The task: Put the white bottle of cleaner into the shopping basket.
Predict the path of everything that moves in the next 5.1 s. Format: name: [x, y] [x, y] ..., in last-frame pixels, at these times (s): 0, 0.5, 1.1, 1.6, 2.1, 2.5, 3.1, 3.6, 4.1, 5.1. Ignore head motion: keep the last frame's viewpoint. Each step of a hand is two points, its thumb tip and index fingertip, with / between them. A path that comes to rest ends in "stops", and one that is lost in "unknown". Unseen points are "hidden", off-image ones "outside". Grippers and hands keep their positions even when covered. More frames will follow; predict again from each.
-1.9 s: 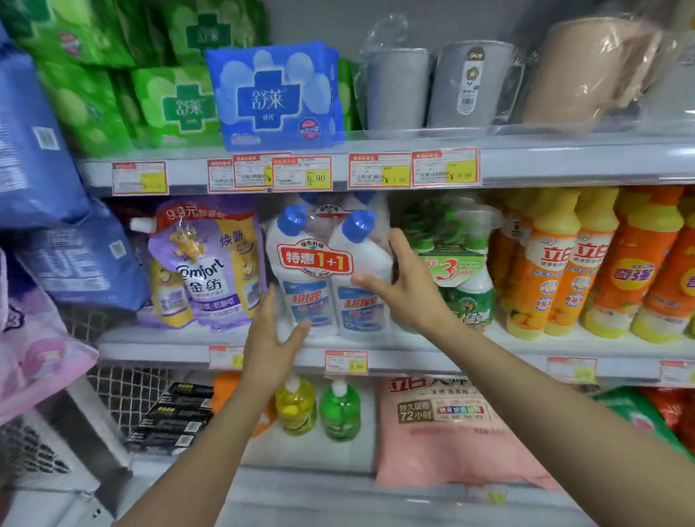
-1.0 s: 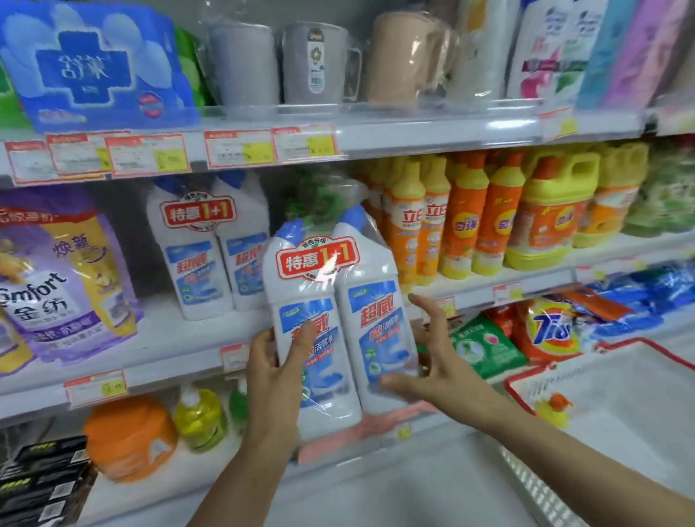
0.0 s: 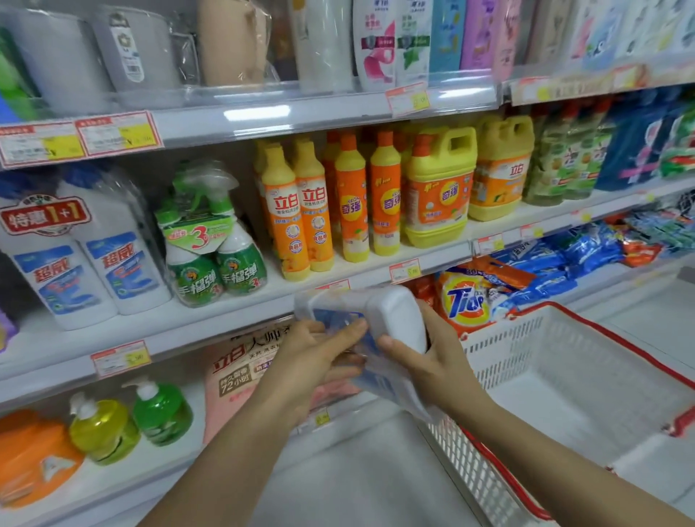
twin pack of white cleaner bottles: [369, 342] [403, 333] [442, 347] [481, 353] [515, 323] [541, 348] [523, 427] [513, 426] stops
twin pack of white cleaner bottles: [74, 248] [74, 248] [74, 248] [74, 248] [74, 248] [74, 248] [74, 248] [74, 248] [74, 248] [51, 282]
left hand: [366, 324]/[361, 331] [351, 302]/[364, 328] [409, 321]/[409, 326] [437, 334]/[437, 330] [486, 324]/[466, 294] [509, 355]/[490, 329] [489, 403]/[483, 392] [417, 365]/[416, 347] [129, 345]/[121, 316] [25, 344]/outside
right hand: [380, 337]/[383, 304] [425, 322]/[420, 296] [456, 365]/[431, 322] [489, 326]/[486, 319] [540, 282]/[536, 263] [554, 321]/[555, 306] [536, 413]/[541, 403] [474, 351]/[471, 336] [175, 281]/[181, 253] [38, 275]/[55, 226]

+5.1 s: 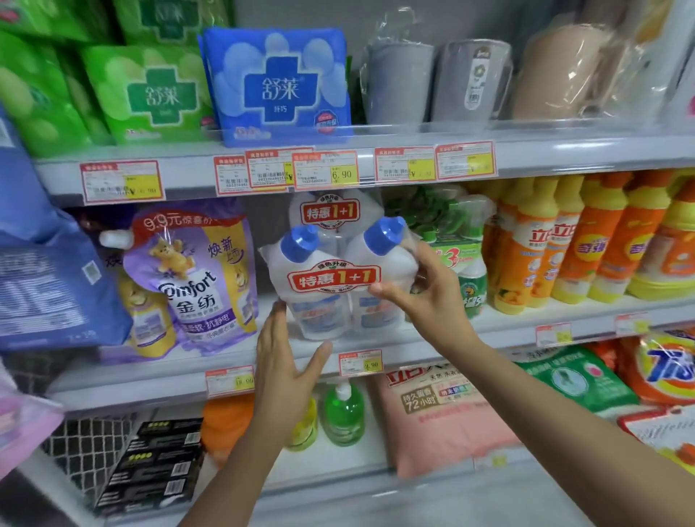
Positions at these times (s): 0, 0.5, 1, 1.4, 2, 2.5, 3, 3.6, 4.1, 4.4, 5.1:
twin pack of white cleaner bottles: [339, 285] [400, 322] [452, 349] [459, 355] [491, 385] [483, 393] [491, 405] [476, 393] [476, 387] [469, 384] [466, 356]
left hand: [330, 341]/[287, 297] [437, 398]/[400, 352] [451, 373]/[453, 369] [568, 389]/[521, 373] [538, 393]/[508, 379] [541, 423]/[508, 400] [538, 407]/[519, 414] [530, 395]/[514, 413] [573, 359]/[533, 352] [540, 351]/[475, 345] [532, 375]/[513, 374]
right hand: [370, 284]/[385, 239] [483, 292]/[491, 256] [577, 351]/[545, 350] [584, 335]/[584, 299] [581, 358]/[577, 331] [592, 353]/[576, 340] [595, 354]/[565, 348] [607, 386]/[565, 354] [551, 408]/[548, 339] [549, 396]/[543, 338] [642, 462]/[635, 435]

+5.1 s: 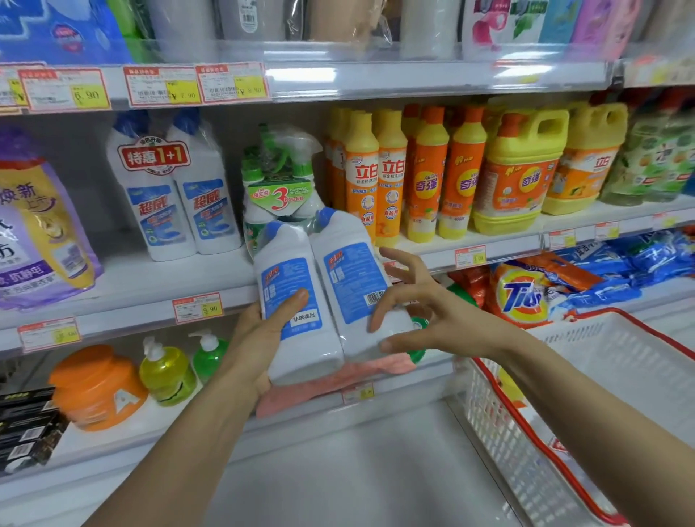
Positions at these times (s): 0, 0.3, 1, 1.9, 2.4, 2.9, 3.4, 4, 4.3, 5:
twin pack of white cleaner bottles: [326, 299] [346, 303] [363, 302] [523, 280] [625, 303] [579, 375] [574, 398] [559, 376] stops
twin pack of white cleaner bottles: [174, 187] [174, 187] [174, 187] [174, 187] [174, 187] [174, 187] [174, 187] [174, 187] [162, 185] [112, 207]
left hand: [310, 293]/[305, 296] [329, 295]/[318, 296] [340, 298]/[328, 300] [475, 315]/[453, 284] [559, 374]/[520, 346] [540, 403]/[510, 364] [518, 403]/[509, 369] [209, 306]/[206, 277] [158, 326]/[158, 292] [149, 328]/[140, 282]
right hand: [380, 354]/[369, 330] [381, 327]/[381, 320] [394, 331]/[391, 319] [544, 240]/[543, 235] [652, 287]/[667, 273] [590, 366]/[606, 363] [599, 415]/[599, 394] [273, 261]/[271, 241] [167, 199]/[205, 168] [148, 210]/[162, 180]

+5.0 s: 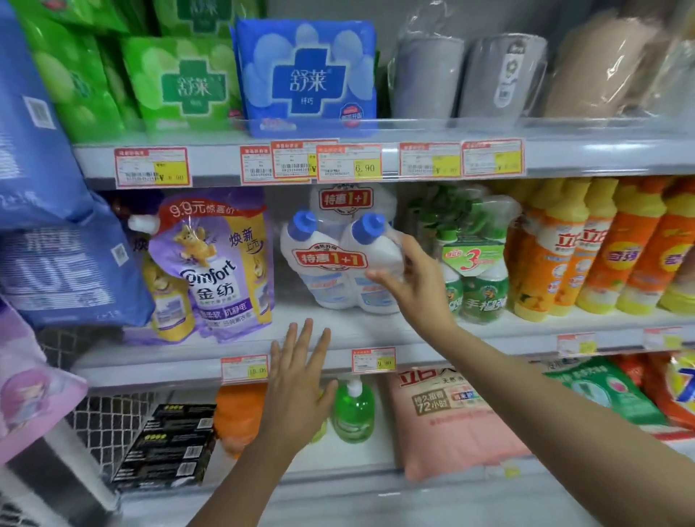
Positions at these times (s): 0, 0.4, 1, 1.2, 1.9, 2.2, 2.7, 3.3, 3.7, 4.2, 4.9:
twin pack of white cleaner bottles: [342, 264] [397, 262] [560, 346] [601, 354] [548, 346] [527, 364] [538, 376] [526, 409] [535, 420] outside outside
left hand: [336, 378]/[325, 329] [394, 326]/[356, 288] [580, 337]/[583, 355] [635, 347]/[629, 360] outside/[594, 346] [577, 368]/[572, 362] [540, 382]/[530, 376] [553, 337]/[490, 342] [561, 367]/[504, 343] [484, 455]/[444, 438] [526, 521]/[493, 510]
right hand: [368, 268]/[379, 239] [472, 268]/[485, 221] outside/[654, 324] outside/[687, 356] [626, 437]/[608, 336] [619, 411]/[587, 355] [617, 376]/[595, 363] [562, 445]/[566, 396] [559, 446]/[542, 376] outside/[533, 503] outside/[559, 525]

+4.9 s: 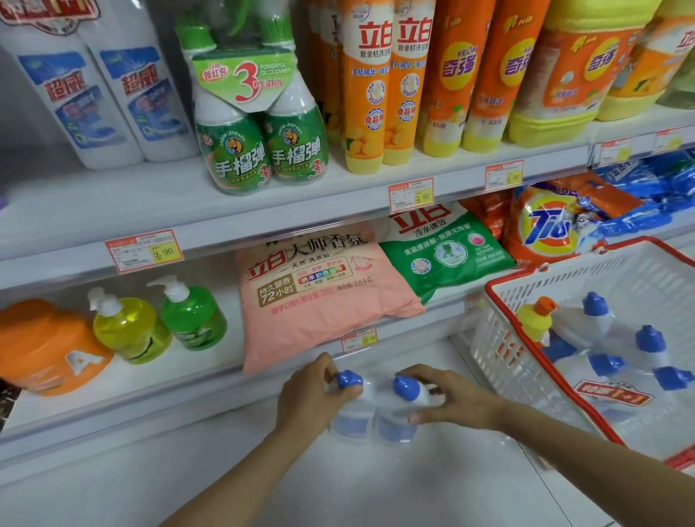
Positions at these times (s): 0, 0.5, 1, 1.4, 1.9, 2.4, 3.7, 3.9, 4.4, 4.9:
twin pack of white cleaner bottles: [98, 87] [98, 87] [89, 53] [48, 67] outside [34, 148] [221, 279] [233, 315] [278, 276] [258, 271]
left hand: [361, 382]/[332, 379] [133, 254]/[123, 217] [116, 255]/[89, 203] [109, 262]/[84, 205] outside outside [255, 219]/[208, 231] [209, 271]/[199, 259] [188, 261]/[199, 256] [252, 294]/[203, 255]
right hand: [406, 412]/[397, 377] [186, 205]/[177, 174] [83, 71]/[158, 47] [66, 84]/[108, 68] [42, 112]/[70, 81] [133, 121]/[165, 72] [247, 349]/[243, 262] [269, 305]/[250, 263] [313, 260]/[325, 256] [316, 189]/[343, 125]

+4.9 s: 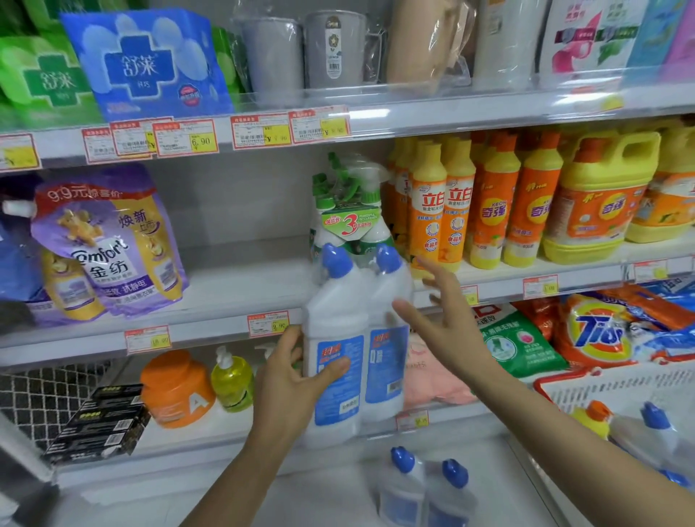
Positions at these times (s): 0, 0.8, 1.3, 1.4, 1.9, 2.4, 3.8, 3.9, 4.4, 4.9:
twin pack of white cleaner bottles: [427, 491] [427, 491] [427, 491] [427, 491] hidden hidden [420, 485] [418, 483] [412, 428] [347, 424]
twin pack of white cleaner bottles: [353, 346] [371, 394] [321, 359] [301, 343] [228, 243] [247, 229] [247, 211] stops
left hand: [347, 360]/[322, 332] [360, 334]/[377, 326] [298, 335]/[288, 325] [282, 328]/[264, 314] [194, 268]/[175, 246] [220, 265]/[196, 226] [394, 486]/[392, 459] [390, 493]/[384, 454] [425, 497]/[395, 420] [348, 446]/[342, 408]
right hand: [393, 299]/[410, 260] [355, 313]/[378, 288] [351, 337]/[349, 295] [331, 369]/[331, 326] [255, 266]/[266, 232] [261, 236]/[272, 213] [439, 483]/[450, 474] [439, 476]/[454, 476] [417, 400]/[434, 402] [384, 390]/[393, 344]

